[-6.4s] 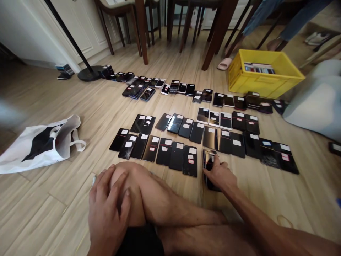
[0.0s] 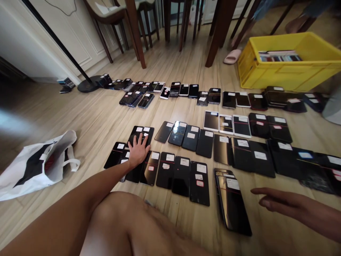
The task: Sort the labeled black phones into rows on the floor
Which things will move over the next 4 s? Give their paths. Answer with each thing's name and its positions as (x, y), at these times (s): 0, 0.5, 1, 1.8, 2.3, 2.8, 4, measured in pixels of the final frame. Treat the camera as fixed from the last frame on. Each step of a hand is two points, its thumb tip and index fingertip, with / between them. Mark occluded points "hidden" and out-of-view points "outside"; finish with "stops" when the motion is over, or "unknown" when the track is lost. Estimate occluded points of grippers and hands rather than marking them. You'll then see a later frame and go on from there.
rubber-banded stack of phones: (232, 201) (232, 201) (232, 201) (232, 201) (228, 197) (259, 216) (249, 206)
right hand: (264, 204)/(250, 192) (263, 203)/(249, 192) (262, 203)/(249, 192) (263, 200)/(250, 192) (225, 201)/(235, 184) (269, 214)/(244, 199) (276, 212)/(235, 197)

